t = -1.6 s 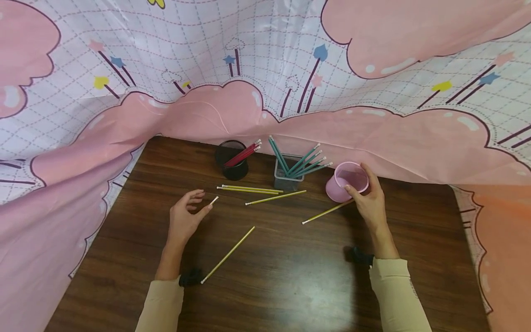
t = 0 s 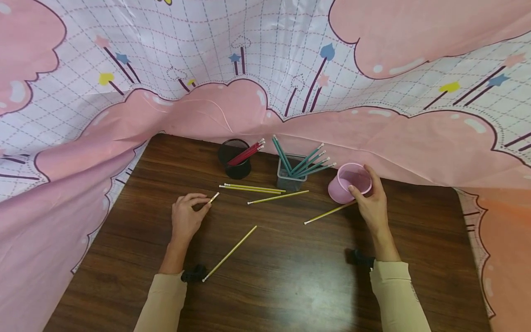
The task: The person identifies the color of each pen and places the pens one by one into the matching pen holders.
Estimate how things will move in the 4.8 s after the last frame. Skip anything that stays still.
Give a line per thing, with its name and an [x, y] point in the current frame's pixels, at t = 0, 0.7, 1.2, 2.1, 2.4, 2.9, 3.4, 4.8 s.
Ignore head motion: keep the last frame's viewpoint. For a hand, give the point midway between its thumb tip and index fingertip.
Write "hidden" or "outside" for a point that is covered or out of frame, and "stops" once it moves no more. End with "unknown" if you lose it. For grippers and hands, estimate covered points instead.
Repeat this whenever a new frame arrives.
yellow pencil: [211, 200] [216, 190] [229, 176] [267, 181] [290, 178] [308, 178] [333, 168] [347, 158]
left hand: [216, 202] [221, 189] [236, 174] [280, 164] [303, 159] [321, 159] [342, 150] [351, 142]

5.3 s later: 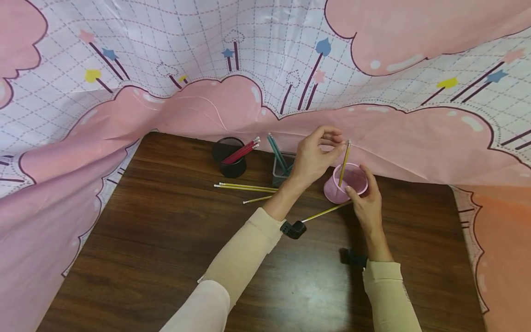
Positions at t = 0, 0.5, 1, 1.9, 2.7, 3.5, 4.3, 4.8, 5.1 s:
left hand: [345, 141] [329, 149] [311, 155] [271, 169] [251, 176] [230, 182] [218, 181] [222, 182] [222, 183]

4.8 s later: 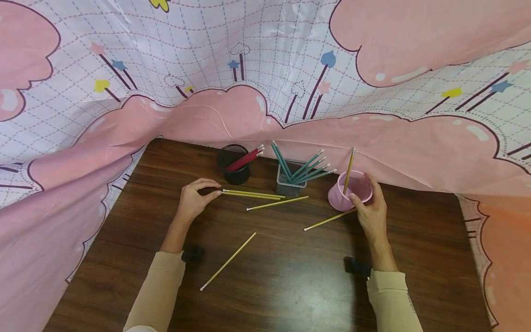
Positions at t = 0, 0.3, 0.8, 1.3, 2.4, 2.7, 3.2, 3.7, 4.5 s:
yellow pencil: [250, 196] [250, 196] [251, 197] [251, 196] [246, 194] [244, 191] [246, 188] [262, 180] [295, 172]
left hand: [226, 189] [226, 190] [227, 191] [227, 191] [221, 186] [218, 182] [219, 179] [231, 171] [266, 156]

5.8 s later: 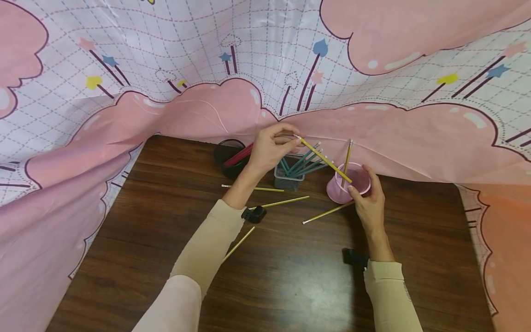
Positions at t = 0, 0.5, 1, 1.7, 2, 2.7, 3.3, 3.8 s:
yellow pencil: [324, 159] [336, 159] [335, 165] [344, 165] stops
left hand: [303, 138] [326, 137] [335, 141] [329, 140] [318, 145] [285, 162] [269, 177] [259, 181]

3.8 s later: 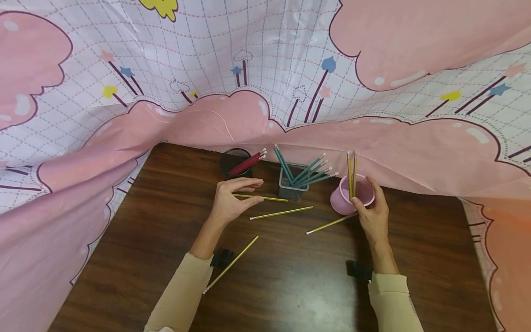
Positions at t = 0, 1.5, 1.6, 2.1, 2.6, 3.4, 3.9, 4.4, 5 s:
yellow pencil: [258, 197] [258, 197] [258, 197] [258, 197] [258, 197] [248, 196] [242, 198] [247, 194] [270, 189]
left hand: [265, 189] [237, 199] [236, 200] [235, 195] [235, 194] [232, 192] [231, 192] [233, 187] [254, 176]

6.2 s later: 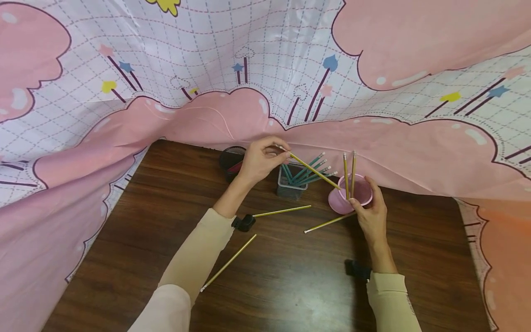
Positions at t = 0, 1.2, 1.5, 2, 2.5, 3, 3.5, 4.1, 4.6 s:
yellow pencil: [310, 168] [333, 178] [339, 190] stops
left hand: [292, 152] [330, 162] [331, 163] [320, 162] [302, 164] [288, 174] [273, 182] [259, 193] [246, 209]

